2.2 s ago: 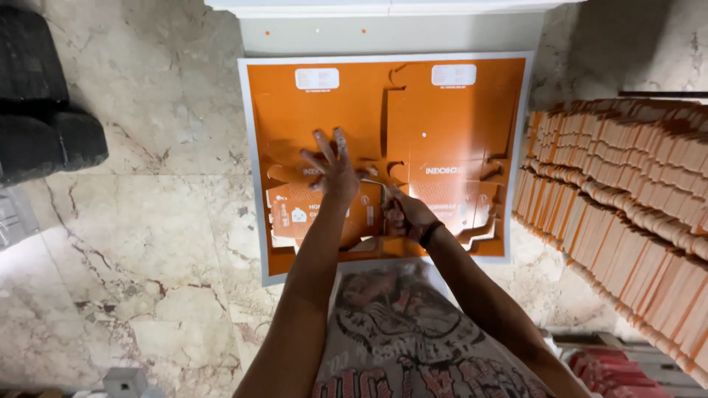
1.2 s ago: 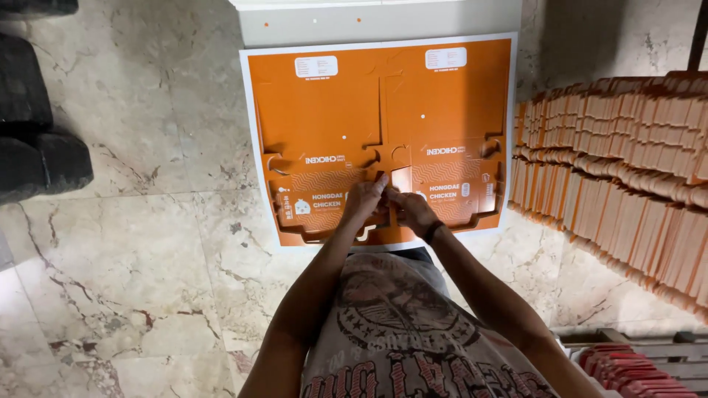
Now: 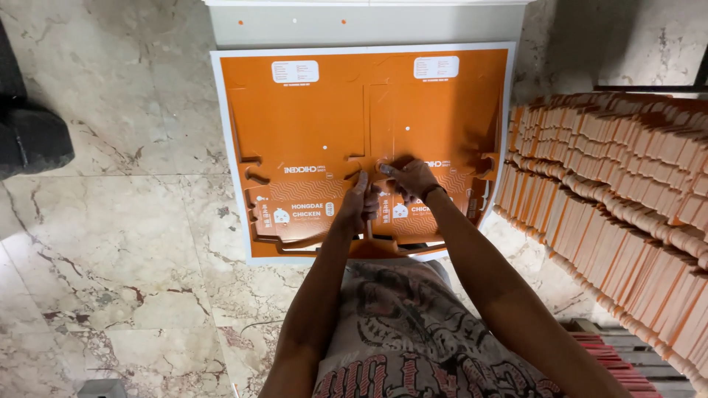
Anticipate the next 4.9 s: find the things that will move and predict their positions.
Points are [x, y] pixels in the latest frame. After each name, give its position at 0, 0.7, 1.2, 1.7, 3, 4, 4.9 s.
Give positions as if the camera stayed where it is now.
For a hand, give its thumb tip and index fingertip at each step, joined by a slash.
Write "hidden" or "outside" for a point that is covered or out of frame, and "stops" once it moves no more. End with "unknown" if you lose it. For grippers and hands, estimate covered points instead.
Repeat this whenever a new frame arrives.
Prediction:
orange die-cut cardboard sheets with white border: [373, 166] [373, 162] [372, 167] [373, 172] [367, 195] [359, 145] [361, 147]
orange flat chicken box blanks: [301, 160] [305, 170] [303, 163] [309, 167] [431, 195] [420, 151] [429, 152]
orange flat chicken box blanks: [437, 155] [438, 158] [436, 160] [435, 164] [301, 195] [295, 154] [308, 158]
left hand: [362, 170]/[380, 191] [371, 172]/[393, 201] [368, 194]/[356, 186] [387, 75]/[380, 45] [317, 247]/[318, 240] [275, 224]/[245, 215] [461, 212]/[460, 164]
right hand: [376, 167]/[395, 192] [390, 174]/[394, 181] [400, 192]/[403, 212] [394, 236]/[385, 229] [354, 159]/[362, 100] [478, 232]/[479, 215] [465, 222]/[471, 215]

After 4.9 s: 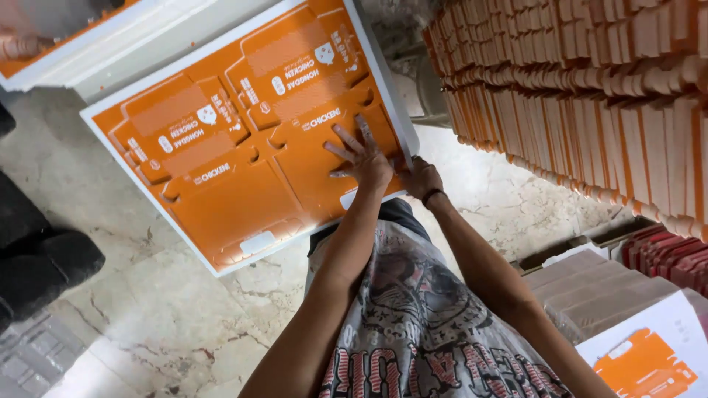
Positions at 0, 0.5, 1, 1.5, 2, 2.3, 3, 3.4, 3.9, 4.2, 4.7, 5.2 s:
orange die-cut cardboard sheets with white border: [262, 146] [262, 147] [261, 141] [263, 141] [266, 140] [260, 143] [257, 147] [258, 142] [259, 148] [259, 148] [259, 143] [248, 139]
orange flat chicken box blanks: [214, 177] [210, 176] [209, 175] [214, 173] [216, 173] [209, 175] [204, 181] [207, 176] [207, 177] [207, 177] [208, 175] [189, 176]
left hand: [387, 163]/[357, 119] [392, 156]/[358, 118] [380, 177]/[362, 122] [391, 178]/[367, 123] [357, 149]/[359, 120] [378, 177]/[363, 127] [332, 203]/[358, 189] [322, 201]/[359, 193] [340, 193]/[354, 188] [328, 199]/[361, 186] [318, 211]/[349, 167] [320, 201]/[353, 169]
right hand: [401, 171]/[411, 161] [403, 170]/[409, 169] [402, 170]/[412, 164] [404, 176]/[413, 178] [397, 228]/[410, 219] [420, 180]/[415, 176] [345, 200]/[344, 214] [346, 204]/[350, 212] [335, 210]/[342, 214] [344, 205]/[343, 216] [304, 219]/[303, 223] [292, 231]/[293, 227]

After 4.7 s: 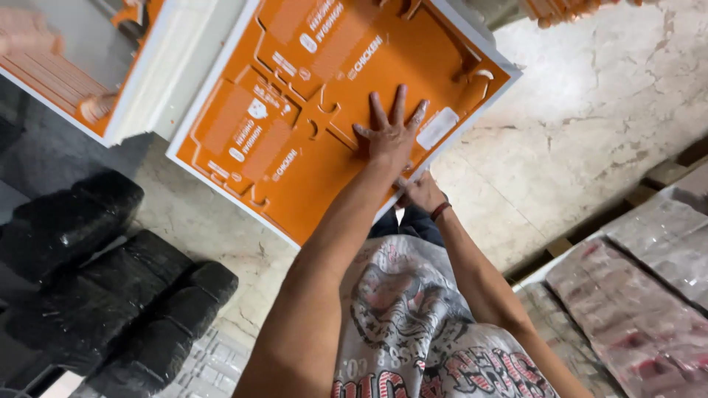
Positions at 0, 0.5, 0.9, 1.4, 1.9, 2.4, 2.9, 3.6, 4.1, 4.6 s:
orange flat chicken box blanks: [368, 64] [369, 64] [368, 66] [402, 53] [430, 48] outside outside hidden outside hidden
orange flat chicken box blanks: [285, 166] [269, 171] [281, 168] [299, 168] [304, 183] [281, 197] [329, 150] stops
left hand: [403, 164]/[420, 101] [400, 151]/[425, 100] [414, 145]/[414, 109] [477, 145]/[461, 141] [440, 173]/[426, 163] [497, 137]/[447, 98] outside unknown
right hand: [391, 175]/[391, 181] [383, 191]/[382, 188] [442, 146]/[436, 157] [528, 90]/[495, 95] [488, 79]/[481, 86] outside unknown

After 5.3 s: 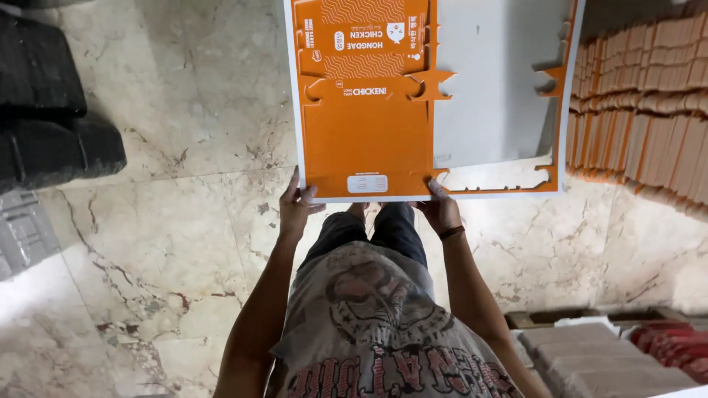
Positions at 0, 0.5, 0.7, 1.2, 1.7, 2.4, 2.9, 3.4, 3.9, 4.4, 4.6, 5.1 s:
orange die-cut cardboard sheets with white border: [430, 85] [448, 74] [448, 76] [443, 75] [440, 73] [442, 67] [450, 76] [451, 75] [442, 93] [446, 71] stops
orange flat chicken box blanks: [365, 97] [398, 77] [411, 83] [408, 76] [410, 42] [408, 34] [424, 62] [413, 74] [415, 49] [411, 41] [395, 56] [405, 62]
left hand: [316, 186]/[298, 170] [437, 152]/[408, 103] [427, 157]/[404, 104] [428, 155]/[400, 104] [414, 159]/[446, 127] [407, 162]/[433, 126] [326, 184]/[324, 182] [421, 176]/[429, 134] [423, 160]/[432, 135] [426, 168]/[434, 127] [401, 177]/[424, 143] [388, 163]/[423, 167]
right hand: [431, 180]/[425, 175] [437, 173]/[439, 185] [436, 179]/[441, 189] [433, 177]/[436, 193] [428, 172]/[433, 176] [438, 177]/[438, 189] [438, 151]/[455, 160] [432, 152]/[448, 159] [436, 181]/[446, 179] [446, 159]/[449, 155] [472, 149]/[480, 157] [417, 171]/[410, 192]

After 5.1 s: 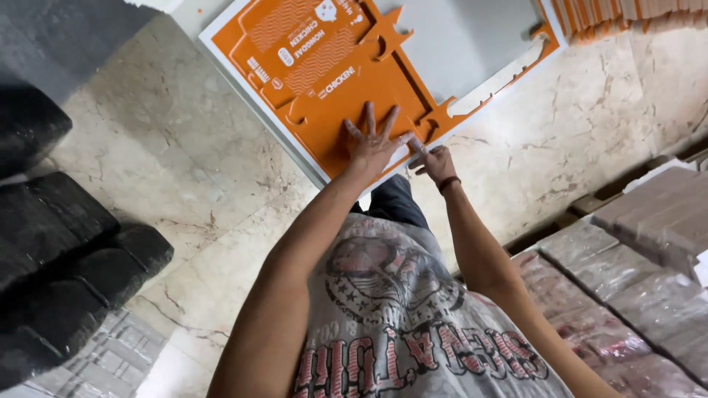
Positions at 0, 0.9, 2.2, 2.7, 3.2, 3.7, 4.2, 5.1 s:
left hand: [382, 148]/[414, 134] [379, 150]/[403, 140] [349, 180]/[388, 153] [359, 181]/[389, 150] [359, 181]/[389, 154] [331, 157]/[307, 117] [318, 134]/[276, 124] [305, 131]/[277, 101]
right hand: [411, 140]/[416, 161] [416, 137]/[419, 163] [369, 175]/[367, 186] [360, 174]/[361, 183] [357, 178]/[361, 189] [429, 154]/[431, 161] [540, 35]/[570, 27] outside

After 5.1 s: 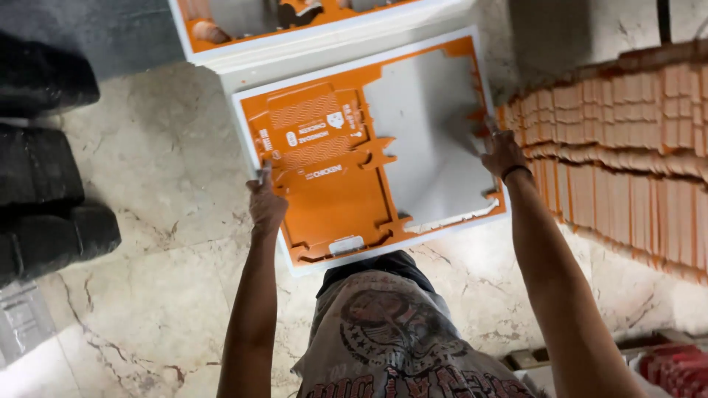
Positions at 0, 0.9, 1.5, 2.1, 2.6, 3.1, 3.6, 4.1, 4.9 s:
orange die-cut cardboard sheets with white border: [376, 153] [384, 155] [392, 170] [420, 151] [449, 161] [458, 163] [383, 11] outside outside
orange flat chicken box blanks: [321, 177] [329, 177] [330, 183] [339, 175] stops
left hand: [279, 198]/[267, 166] [282, 192]/[275, 171] [300, 206]/[281, 180] [301, 196]/[294, 165] [345, 195]/[350, 167] [332, 205]/[329, 171] [202, 85]/[191, 31] outside outside
right hand: [480, 158]/[489, 129] [493, 137]/[495, 110] [501, 152]/[498, 134] [573, 128]/[552, 105] [585, 144]/[570, 123] [640, 157]/[611, 121] outside outside outside

